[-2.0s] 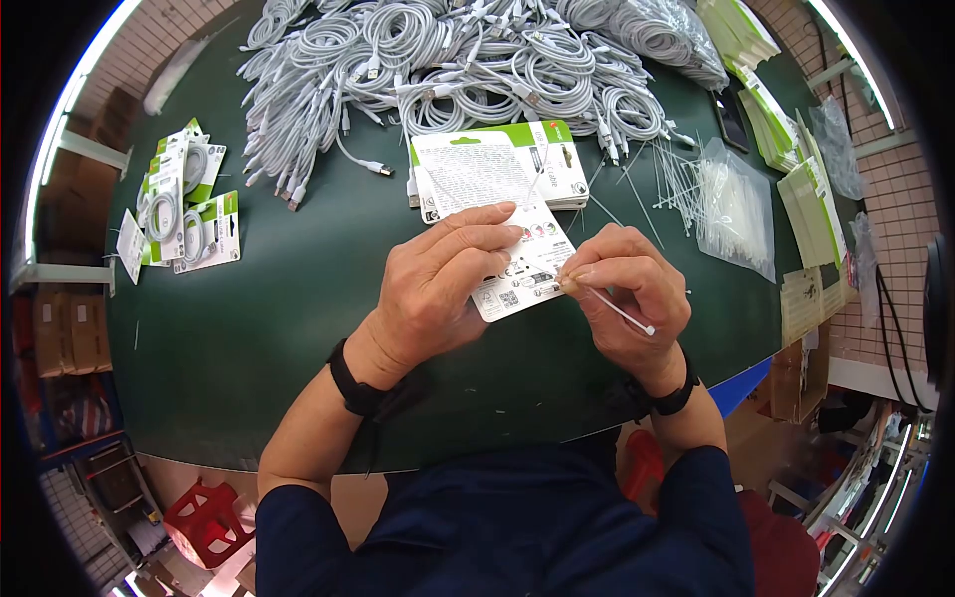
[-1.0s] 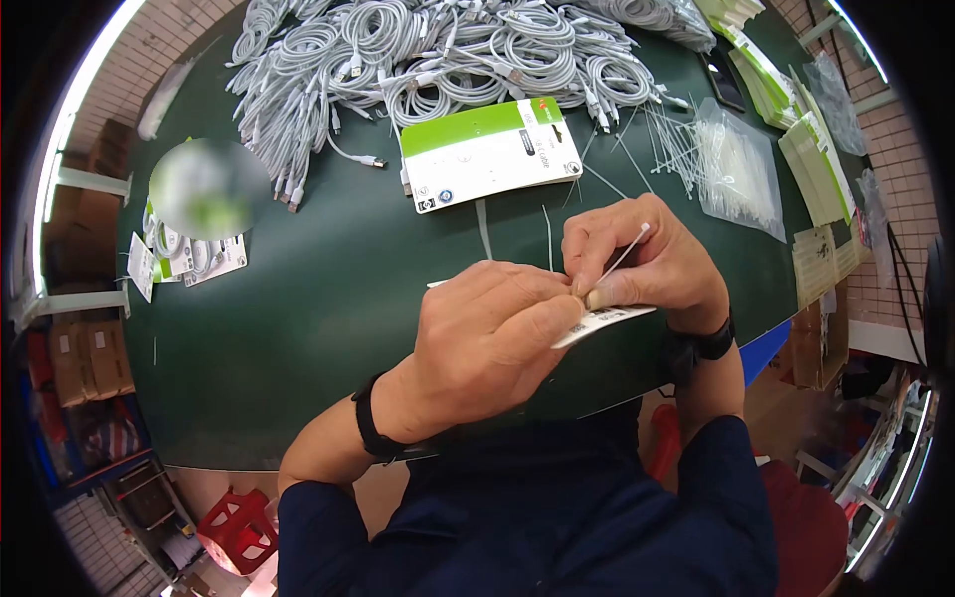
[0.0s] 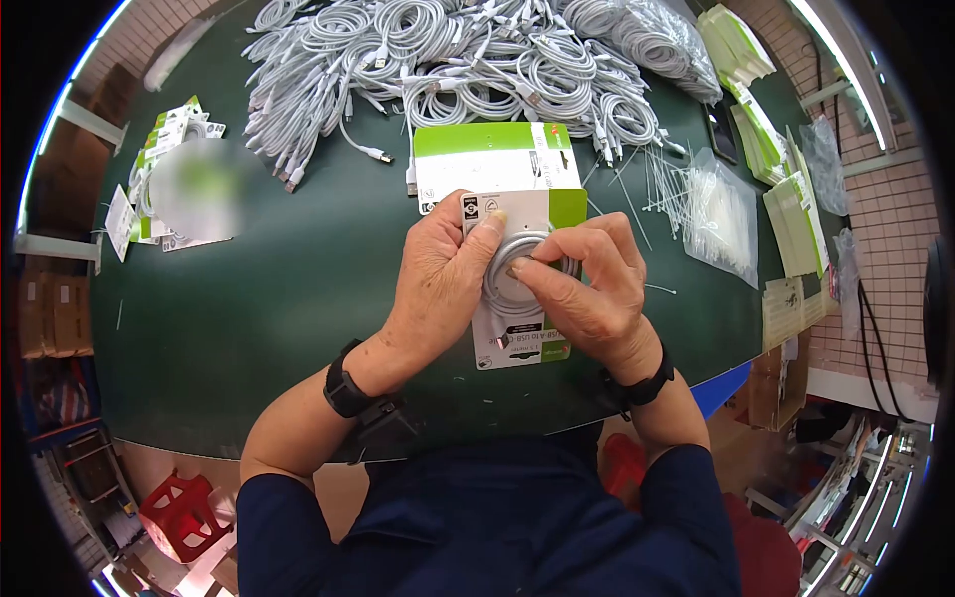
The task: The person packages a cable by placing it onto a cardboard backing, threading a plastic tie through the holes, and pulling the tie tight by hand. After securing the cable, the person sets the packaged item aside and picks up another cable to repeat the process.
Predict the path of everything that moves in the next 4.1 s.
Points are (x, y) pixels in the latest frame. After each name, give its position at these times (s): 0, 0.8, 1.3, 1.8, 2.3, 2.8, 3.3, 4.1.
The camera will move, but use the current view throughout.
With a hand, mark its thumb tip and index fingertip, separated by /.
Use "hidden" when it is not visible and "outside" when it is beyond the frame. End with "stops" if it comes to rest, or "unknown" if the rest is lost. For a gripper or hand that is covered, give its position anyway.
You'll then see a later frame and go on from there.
green and white backing card: (522, 278) (525, 252) (524, 247) (519, 248) (531, 276) stops
coiled white cable: (525, 273) (535, 257) (534, 252) (530, 254) (532, 276) (532, 275) (529, 272) (531, 280)
white zip tie: hidden (542, 259) (541, 269) (530, 274) (583, 230) (573, 229) (552, 273) (549, 269)
left hand: (497, 214)/(514, 208) (520, 243)/(517, 199) (516, 238)/(513, 191) (509, 236)/(511, 193) (529, 257)/(531, 217) (528, 256)/(532, 221) (527, 257)/(528, 214) (532, 260)/(533, 225)
right hand: (536, 280)/(524, 266) (541, 276)/(557, 269) (536, 315)/(565, 315) (526, 314)/(550, 307) (555, 251)/(577, 242) (567, 261)/(561, 237) (559, 272)/(559, 259) (555, 260)/(557, 246)

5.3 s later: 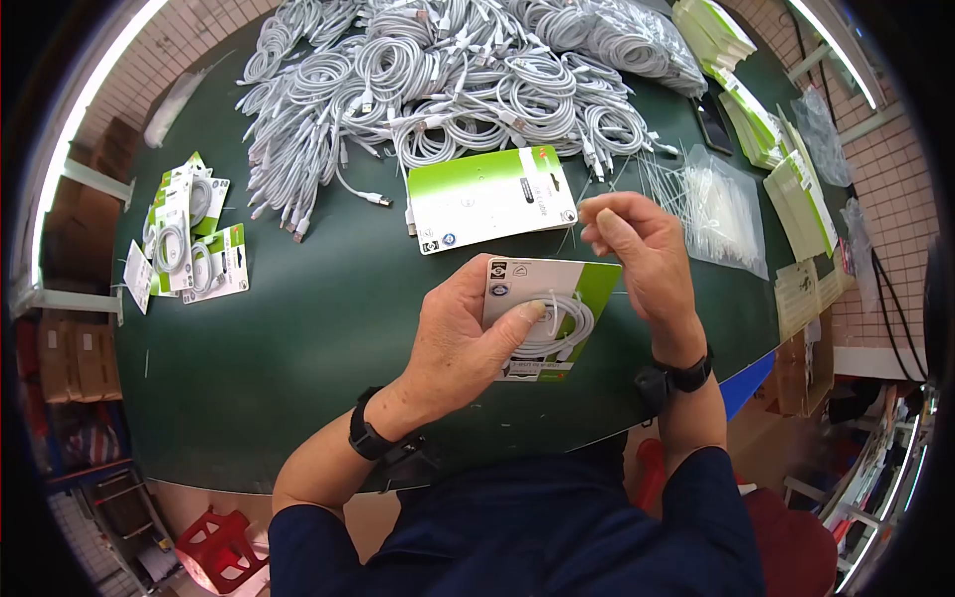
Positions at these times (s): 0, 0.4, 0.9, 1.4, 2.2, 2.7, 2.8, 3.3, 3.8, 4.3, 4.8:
green and white backing card: (545, 318) (546, 325) (545, 328) (535, 334) (484, 281) (495, 287) (491, 287) (497, 273) (530, 262) (477, 256) (163, 232)
coiled white cable: (551, 324) (553, 334) (552, 335) (541, 342) (493, 282) (502, 281) (497, 280) (499, 264) (531, 253) (480, 245) (160, 241)
white zip tie: (554, 313) (559, 323) (555, 327) (543, 292) (505, 252) (512, 244) (513, 243) (520, 236) (556, 222) (494, 207) hidden
left hand: (536, 309)/(535, 276) (545, 322)/(540, 288) (546, 323)/(542, 292) (536, 322)/(530, 296) (483, 253)/(466, 224) (501, 260)/(474, 221) (497, 258)/(471, 222) (490, 237)/(471, 199) (501, 268)/(498, 235) (446, 254)/(441, 231) (177, 263)/(180, 256)
right hand: (600, 212)/(584, 212) (562, 290)/(550, 286) (561, 285)/(558, 293) (539, 256)/(567, 253) (520, 284)/(549, 224) (531, 271)/(536, 253) (527, 269)/(532, 252) (523, 253)/(535, 233) (559, 244)/(571, 227) (564, 231)/(559, 200) (533, 265)/(522, 255)

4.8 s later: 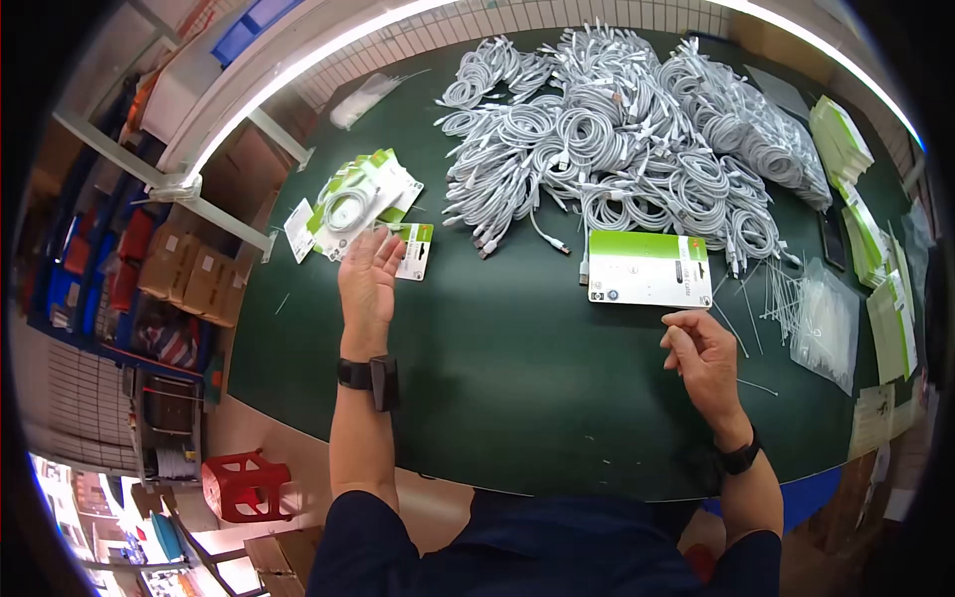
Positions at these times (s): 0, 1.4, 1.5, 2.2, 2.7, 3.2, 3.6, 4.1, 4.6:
green and white backing card: (355, 203) (313, 268) stops
coiled white cable: (348, 209) (305, 272) stops
coiled white cable: hidden (486, 181) (516, 184) (693, 294) (673, 301) (650, 325) (622, 346) (622, 365) (631, 355)
left hand: (371, 233)/(371, 228) (482, 179)/(484, 189) (502, 172)/(508, 177) (695, 301)/(705, 311) (625, 268)/(667, 286) (637, 279)/(660, 300) (621, 309)/(627, 297) (625, 361)/(634, 342) (640, 340)/(647, 310)
right hand: (672, 331)/(666, 322) (655, 344)/(652, 340) (655, 345)/(652, 341) (713, 314)/(671, 305) (723, 301)/(683, 288) (687, 316)/(657, 314) (648, 345)/(632, 357) (640, 366)/(631, 389) (652, 364)/(642, 381)

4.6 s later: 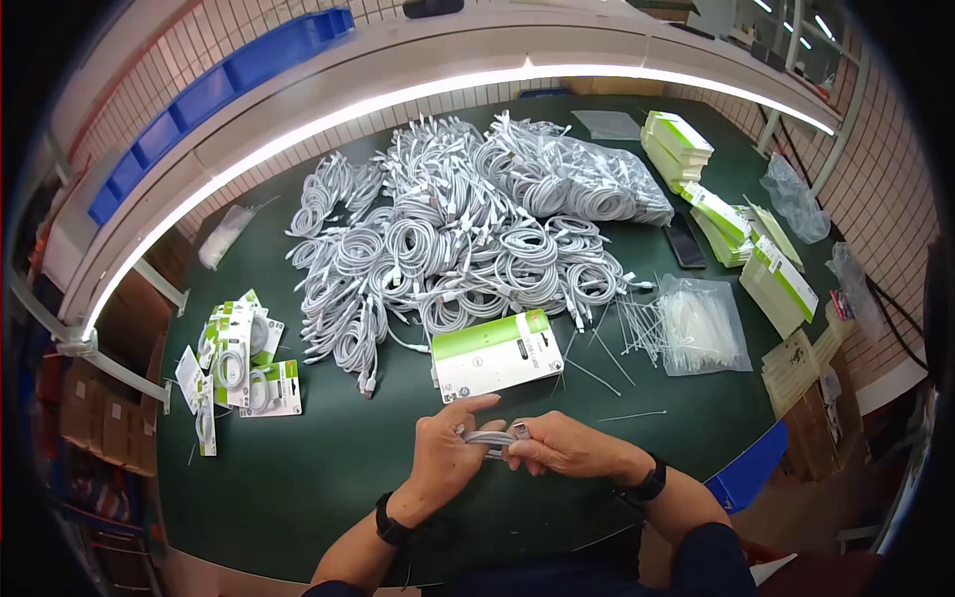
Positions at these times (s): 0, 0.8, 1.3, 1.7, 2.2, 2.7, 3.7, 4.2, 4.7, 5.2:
coiled white cable: (489, 442) (516, 383) (492, 367) (506, 396) (521, 416) (516, 407) (509, 417) (526, 385) (562, 350) (580, 337)
green and white backing card: (495, 357) (495, 357) (495, 357) (495, 357) (495, 357) (495, 357) (495, 357) (495, 357) (504, 351) (501, 333)
left hand: (495, 425)/(493, 398) (534, 435)/(557, 406) (504, 405)/(513, 390) (510, 438)/(520, 426) (518, 455)/(528, 444) (518, 439)/(518, 428) (489, 460)/(505, 451) (497, 425)/(511, 416) (493, 397)/(488, 334) (470, 351)/(481, 333)
right hand: (510, 444)/(509, 459) (547, 387)/(535, 349) (530, 402)/(535, 337) (527, 436)/(544, 413) (541, 452)/(564, 421) (540, 430)/(557, 411) (535, 452)/(532, 436) (551, 424)/(540, 413) (565, 387)/(572, 372) (588, 369)/(598, 354)

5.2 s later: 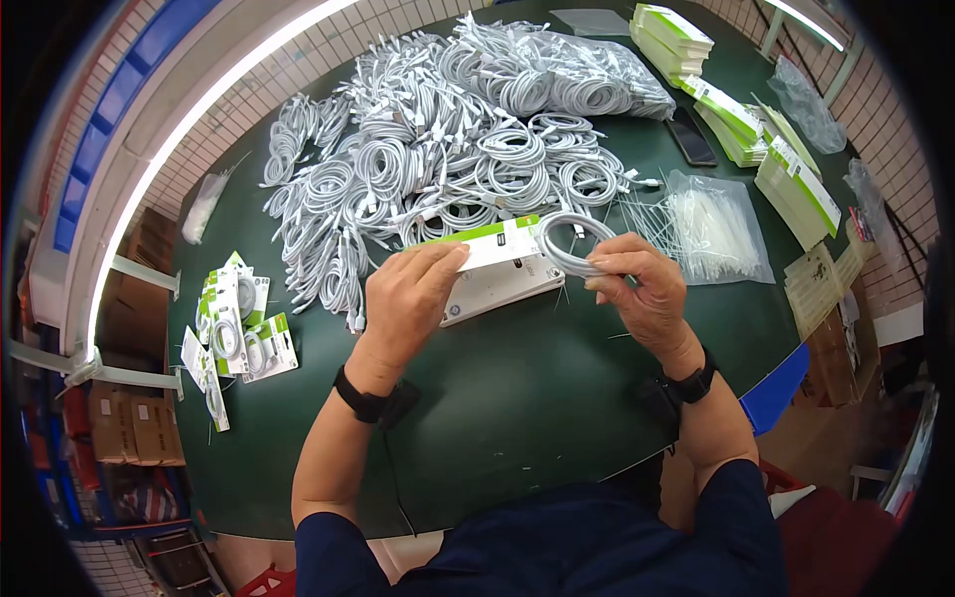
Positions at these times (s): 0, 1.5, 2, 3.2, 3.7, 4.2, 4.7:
coiled white cable: (576, 245) hidden (522, 312) (504, 322) (491, 331) stops
green and white backing card: (485, 248) hidden (517, 319) (481, 331) (477, 338) stops
left hand: (453, 272)/(461, 251) (476, 403)/(496, 381) (499, 349)/(513, 326) (493, 361)/(504, 346) (484, 337)/(491, 328) (483, 338)/(490, 334) (484, 339)/(476, 317)
right hand: (589, 282)/(599, 264) (504, 404)/(517, 394) (541, 350)/(544, 337) (529, 366)/(524, 349) (514, 375)/(512, 357) stops

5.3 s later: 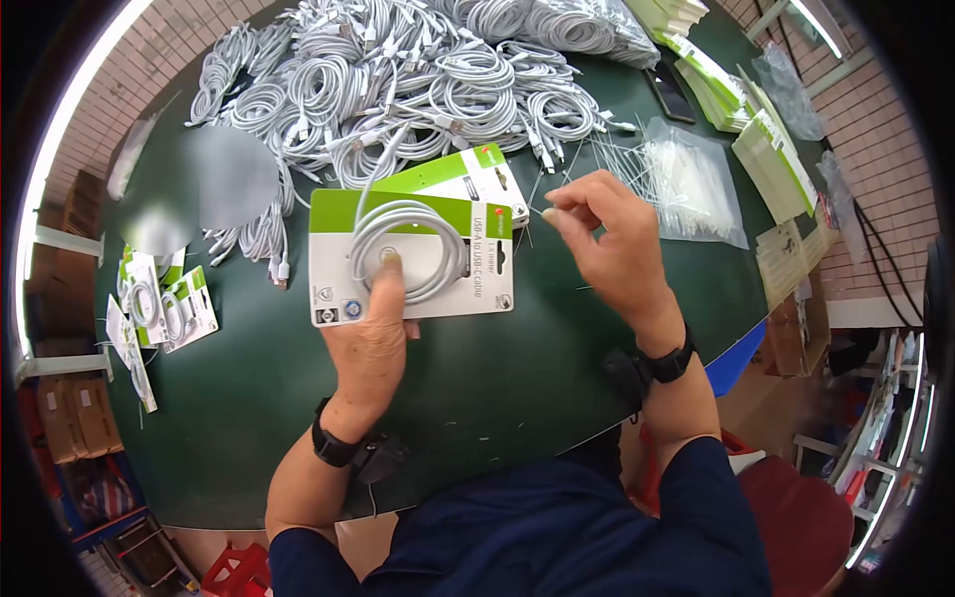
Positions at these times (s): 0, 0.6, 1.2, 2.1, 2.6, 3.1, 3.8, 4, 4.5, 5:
coiled white cable: (407, 252) (385, 245) (385, 247) (607, 422) (616, 447) (616, 447) (620, 433) (605, 405) (463, 222) (471, 219)
green and white backing card: (410, 257) (393, 248) (393, 246) (527, 387) (532, 414) (531, 417) (531, 421) (513, 387) (457, 218) (464, 215)
white zip tie: (558, 234) (555, 233) (574, 206) (559, 275) (591, 340) (568, 354) (531, 359) (512, 341) (460, 290) (486, 310)
left hand: (394, 257)/(381, 238) (371, 251)/(357, 234) (373, 250)/(362, 235) (495, 405)/(535, 381) (508, 426)/(547, 412) (508, 426)/(549, 409) (510, 413)/(547, 394) (501, 385)/(521, 355) (447, 224)/(440, 206) (457, 225)/(449, 209)
right hand: (544, 230)/(554, 205) (570, 235)/(582, 232) (585, 226)/(596, 222) (544, 270)/(528, 253) (536, 362)/(530, 345) (523, 370)/(524, 359) (521, 380)/(509, 369) (533, 279)/(527, 219) (495, 305)/(477, 296) (495, 329)/(484, 317)

